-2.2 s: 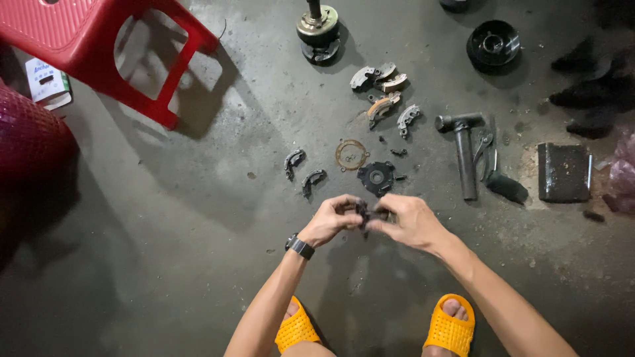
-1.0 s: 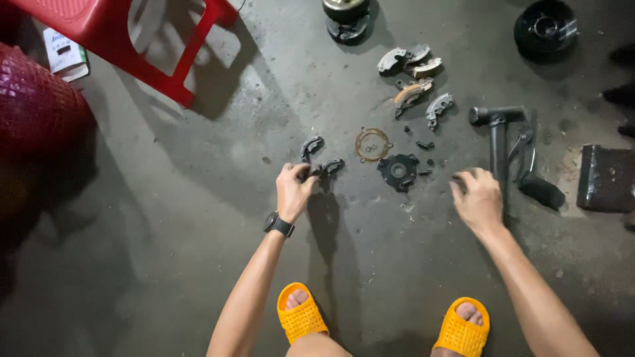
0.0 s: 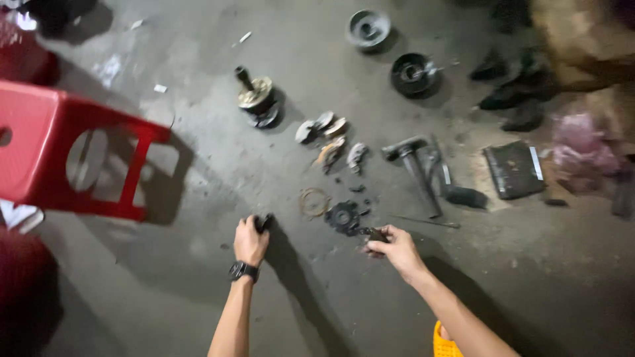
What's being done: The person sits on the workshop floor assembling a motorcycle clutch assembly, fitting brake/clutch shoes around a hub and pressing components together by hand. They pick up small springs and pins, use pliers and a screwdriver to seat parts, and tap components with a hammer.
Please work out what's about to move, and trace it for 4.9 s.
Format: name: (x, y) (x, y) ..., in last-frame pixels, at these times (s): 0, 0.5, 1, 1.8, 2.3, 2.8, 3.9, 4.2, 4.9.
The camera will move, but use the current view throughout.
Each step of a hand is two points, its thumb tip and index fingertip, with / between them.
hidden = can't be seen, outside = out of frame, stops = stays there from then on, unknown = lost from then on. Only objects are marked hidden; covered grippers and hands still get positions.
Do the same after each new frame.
black round clutch hub plate: (342, 217) (342, 217) (342, 217) (342, 217) (342, 217) (334, 220) (336, 233) (326, 239) (324, 240)
silver clutch shoe with tan lining: (325, 155) (325, 155) (325, 155) (325, 155) (325, 155) (335, 175) (386, 216) (382, 238) (347, 267)
dark worn clutch shoe: (261, 224) (375, 254) (420, 193) (493, 94) hidden hidden hidden hidden hidden
dark worn clutch shoe: (268, 220) (383, 249) (427, 186) (494, 87) hidden hidden hidden hidden hidden
dark worn clutch shoe: (375, 236) (386, 261) (428, 197) (498, 94) hidden hidden hidden hidden hidden
left hand: (265, 232)/(257, 218) (356, 275)/(367, 261) (415, 225)/(430, 198) (315, 236)/(315, 215) (309, 247)/(307, 236) (338, 251)/(340, 235) (333, 253)/(330, 246) (313, 251)/(312, 246) (310, 253)/(310, 247)
right hand: (371, 244)/(370, 234) (372, 280)/(365, 244) (412, 212)/(403, 191) (481, 93)/(483, 84) (362, 176)/(356, 168) (339, 180)/(342, 173) (378, 224)/(383, 213) (377, 244)/(377, 232) (338, 257)/(337, 249)

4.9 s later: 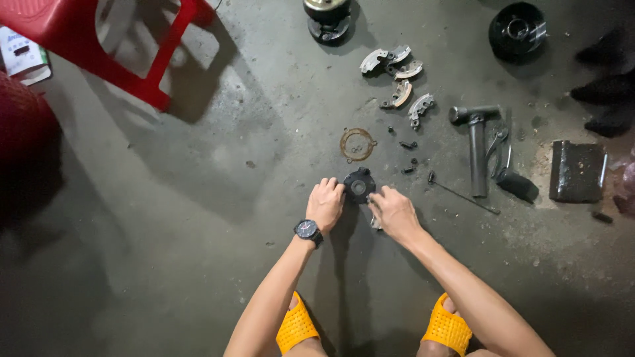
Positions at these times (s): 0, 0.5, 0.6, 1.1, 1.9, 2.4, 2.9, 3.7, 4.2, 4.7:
black round clutch hub plate: (358, 186) (370, 190) (371, 183) (367, 190) (361, 187) (359, 184) (363, 188) (366, 189) (365, 184) (359, 185)
silver clutch shoe with tan lining: (376, 218) hidden hidden hidden (344, 197) (342, 195) (343, 185) (348, 184) (338, 185) (328, 186)
silver clutch shoe with tan lining: (400, 95) (400, 95) (408, 89) (385, 196) (404, 206) (382, 205) (367, 218) stops
silver clutch shoe with tan lining: (409, 70) (409, 70) (409, 70) (409, 70) (409, 70) (409, 70) (409, 70) (411, 81) (394, 170) (377, 212)
left hand: (339, 196)/(340, 190) (363, 179)/(362, 169) (364, 177)/(362, 166) (365, 181)/(361, 170) (355, 206)/(347, 193) (342, 211)/(336, 201) (335, 199)/(336, 191) (339, 204)/(342, 185) (355, 194)/(346, 178) (364, 202)/(359, 212)
right hand: (369, 207)/(371, 199) (407, 122)/(399, 106) (404, 109)/(393, 95) (387, 175)/(378, 180) (394, 204)/(397, 194) (377, 198)/(380, 191) (382, 181)/(384, 175) (407, 87)/(417, 64) (403, 166)/(396, 175) (375, 220)/(376, 200)

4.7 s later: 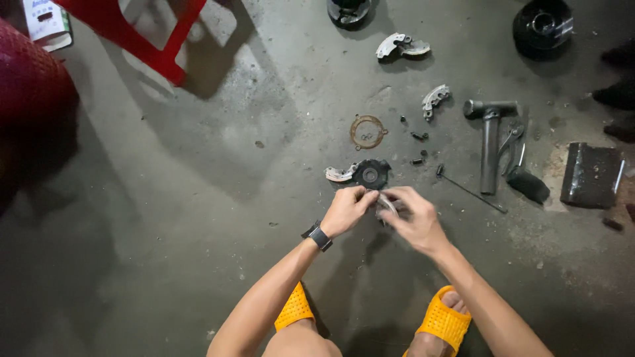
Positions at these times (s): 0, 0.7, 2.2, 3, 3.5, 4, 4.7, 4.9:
silver clutch shoe with tan lining: (340, 174) (356, 172) (350, 169) stops
silver clutch shoe with tan lining: (387, 203) (396, 173) hidden hidden (399, 183) stops
left hand: (375, 192)/(369, 203) (340, 188)/(350, 167) (341, 181)/(343, 169) stops
right hand: (385, 211)/(388, 191) (391, 177)/(394, 170) (374, 168)/(377, 160) (368, 170)/(371, 158) (430, 146)/(437, 134) (420, 153)/(424, 146) (378, 194)/(378, 185) (377, 195)/(380, 184)

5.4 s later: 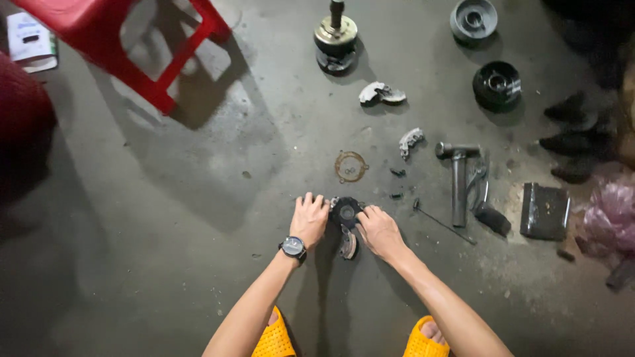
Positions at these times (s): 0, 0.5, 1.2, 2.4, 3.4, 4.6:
silver clutch shoe with tan lining: (377, 213) (377, 213) (377, 213) (368, 201) (368, 199) (352, 191)
left hand: (323, 217)/(326, 203) (325, 216)/(331, 198) (326, 211)/(331, 198) (326, 207)/(316, 187) (334, 209)/(333, 192) (330, 239)/(329, 202)
right hand: (358, 228)/(360, 217) (410, 172)/(412, 160) (347, 219)/(348, 210) (375, 210)/(376, 194) (376, 199)/(382, 189) (355, 216)/(358, 208)

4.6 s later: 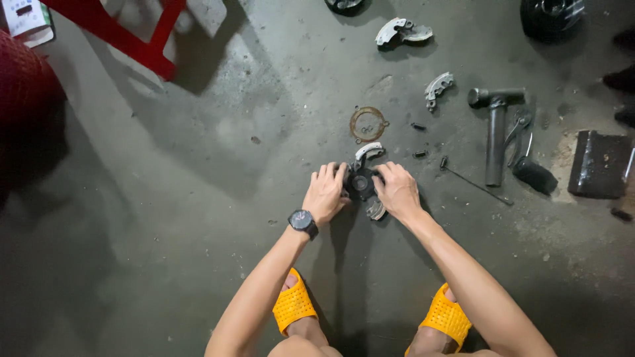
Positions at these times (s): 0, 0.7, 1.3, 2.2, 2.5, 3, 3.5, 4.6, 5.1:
black round clutch hub plate: (360, 183) (365, 186) (366, 185) (369, 178) (368, 179) (369, 175) (363, 176) (378, 198) (374, 204)
silver clutch shoe with tan lining: hidden (349, 199) (351, 199) (354, 170) (355, 160) (355, 159) (341, 167) hidden hidden
silver clutch shoe with tan lining: (376, 209) (376, 209) (376, 209) (378, 199) (376, 198) (374, 188) (369, 195) (398, 245) (394, 246)
silver clutch shoe with tan lining: (370, 151) (376, 164) (374, 163) (389, 168) (389, 163) (388, 165) (378, 158) (386, 172) (382, 180)
left hand: (346, 203)/(344, 163) (349, 203)/(346, 169) (349, 200)/(347, 167) (370, 206)/(357, 152) (357, 208)/(348, 157) (362, 204)/(351, 156) (362, 207)/(343, 167) (390, 245)/(380, 154) (388, 247)/(379, 164)
right hand: (374, 178)/(376, 169) (383, 166)/(389, 155) (383, 169)/(387, 159) (393, 176)/(401, 157) (393, 168)/(398, 162) (392, 174)/(397, 173) (385, 174)/(389, 162) (387, 234)/(397, 158) (383, 231)/(387, 167)

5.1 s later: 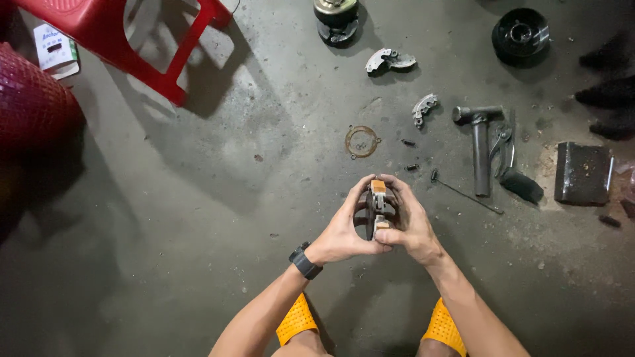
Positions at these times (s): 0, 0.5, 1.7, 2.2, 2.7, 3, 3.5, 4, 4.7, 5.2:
black round clutch hub plate: (371, 210) (385, 230) (391, 244) (384, 219) (402, 219) (408, 225) (373, 195) (367, 186) (359, 181) (361, 183)
silver clutch shoe with tan lining: hidden hidden hidden hidden (387, 243) (393, 251) (371, 205) (355, 171) stops
silver clutch shoe with tan lining: (382, 226) hidden hidden (399, 237) (435, 224) (442, 222) (395, 210) (362, 201) stops
silver clutch shoe with tan lining: (378, 189) (405, 214) (409, 225) (395, 197) (393, 188) (393, 195) (387, 189) (383, 184) stops
small black coil spring: (435, 175) (435, 175) (435, 175) (435, 175) (435, 175) (435, 175) (435, 175) (429, 172) (421, 169) (368, 212)
left hand: (386, 248)/(374, 175) (391, 263)/(397, 192) (391, 272)/(406, 207) (399, 259)/(392, 178) (394, 268)/(375, 178) (395, 260)/(386, 185) (352, 228)/(351, 179) (345, 213)/(339, 183) (356, 210)/(356, 197) (363, 223)/(366, 211)
right hand: (380, 234)/(381, 177) (425, 198)/(396, 185) (423, 212)/(393, 199) (400, 247)/(392, 179) (435, 220)/(395, 191) (451, 207)/(442, 217) (370, 202)/(366, 171) (399, 180)/(414, 160) (418, 177)/(427, 167) (378, 216)/(377, 217)

